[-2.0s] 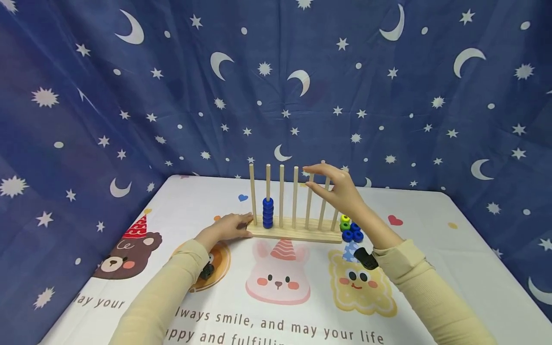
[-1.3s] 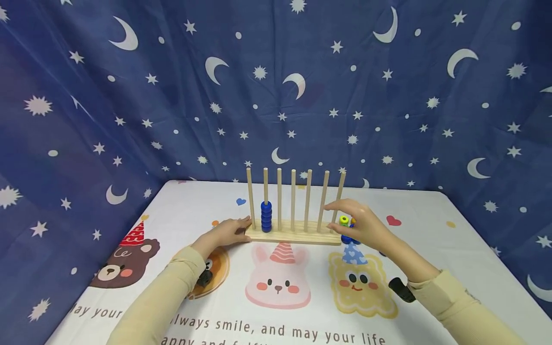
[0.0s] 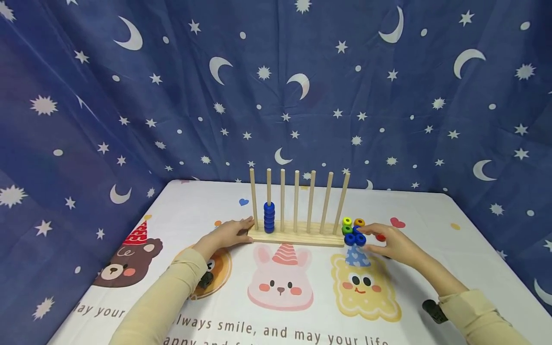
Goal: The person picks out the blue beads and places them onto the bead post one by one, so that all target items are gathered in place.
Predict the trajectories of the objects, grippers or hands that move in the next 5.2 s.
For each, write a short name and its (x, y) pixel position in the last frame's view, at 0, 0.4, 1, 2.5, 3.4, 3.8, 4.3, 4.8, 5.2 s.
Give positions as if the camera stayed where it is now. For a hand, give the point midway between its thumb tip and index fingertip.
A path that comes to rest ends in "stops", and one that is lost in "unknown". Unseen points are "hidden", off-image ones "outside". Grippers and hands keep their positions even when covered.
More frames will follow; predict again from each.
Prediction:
blue ring bead: (361, 240) (361, 240) (360, 240) (358, 248) (339, 237) (330, 229) (318, 224) (307, 219) (296, 206)
right hand: (361, 240) (362, 239) (360, 241) (355, 250) (339, 237) (327, 229) (317, 223) (306, 218) (295, 207)

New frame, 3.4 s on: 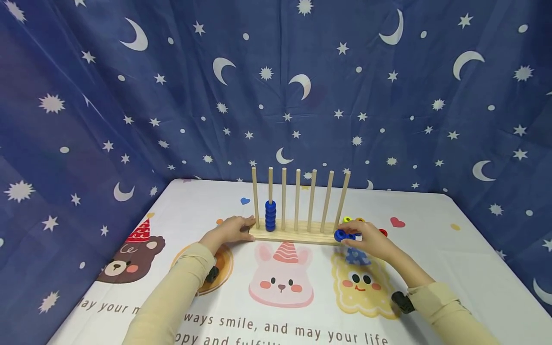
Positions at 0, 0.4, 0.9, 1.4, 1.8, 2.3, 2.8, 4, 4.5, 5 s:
blue ring bead: (340, 235) (330, 227) (319, 222) (307, 217) (297, 204) (278, 188) (271, 174) (273, 164) stops
right hand: (339, 236) (328, 227) (318, 222) (306, 216) (296, 205) (277, 189) (271, 176) (271, 164) stops

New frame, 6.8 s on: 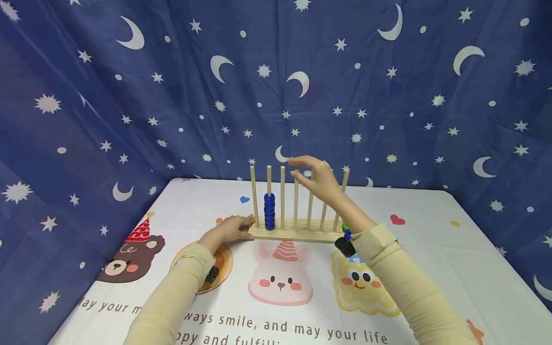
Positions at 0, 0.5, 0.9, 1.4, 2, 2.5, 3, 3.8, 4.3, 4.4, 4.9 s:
right hand: (289, 168) (318, 172) (334, 183) (346, 192) (356, 205) (356, 220) (357, 225) (356, 232) stops

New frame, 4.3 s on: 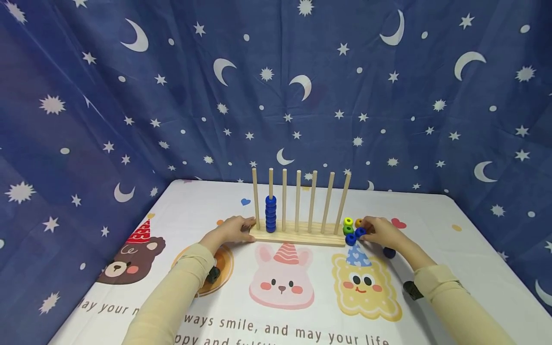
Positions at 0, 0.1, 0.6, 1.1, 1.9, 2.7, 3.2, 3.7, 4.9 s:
blue ring bead: (360, 232) (360, 232) (360, 232) (354, 232) (338, 229) (316, 224) (295, 209) (283, 193) (271, 169)
right hand: (360, 234) (360, 233) (358, 233) (353, 232) (336, 231) (314, 225) (296, 211) (283, 194) (271, 171)

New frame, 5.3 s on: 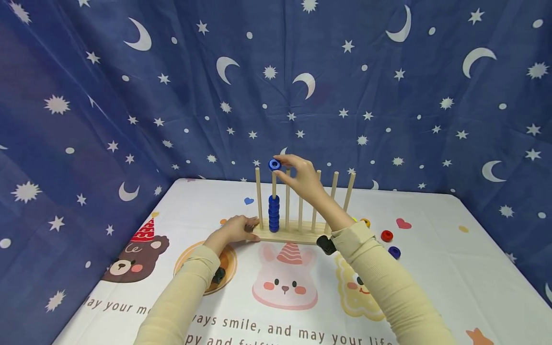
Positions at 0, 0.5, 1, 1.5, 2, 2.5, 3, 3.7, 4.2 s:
blue ring bead: (274, 165) (274, 193) stops
right hand: (274, 165) (273, 164) (272, 167) (274, 169) (291, 176) (311, 184) (336, 199) (352, 220) (357, 230)

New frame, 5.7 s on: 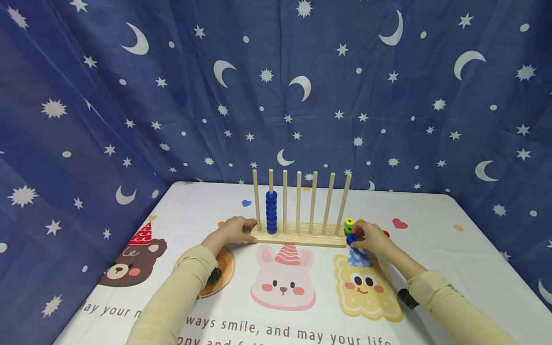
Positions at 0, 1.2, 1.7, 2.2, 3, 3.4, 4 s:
blue ring bead: (352, 240) (352, 239) (346, 241) (336, 238) (309, 230) (300, 224) (288, 207)
right hand: (351, 240) (349, 239) (344, 242) (334, 239) (308, 230) (297, 224) (286, 208)

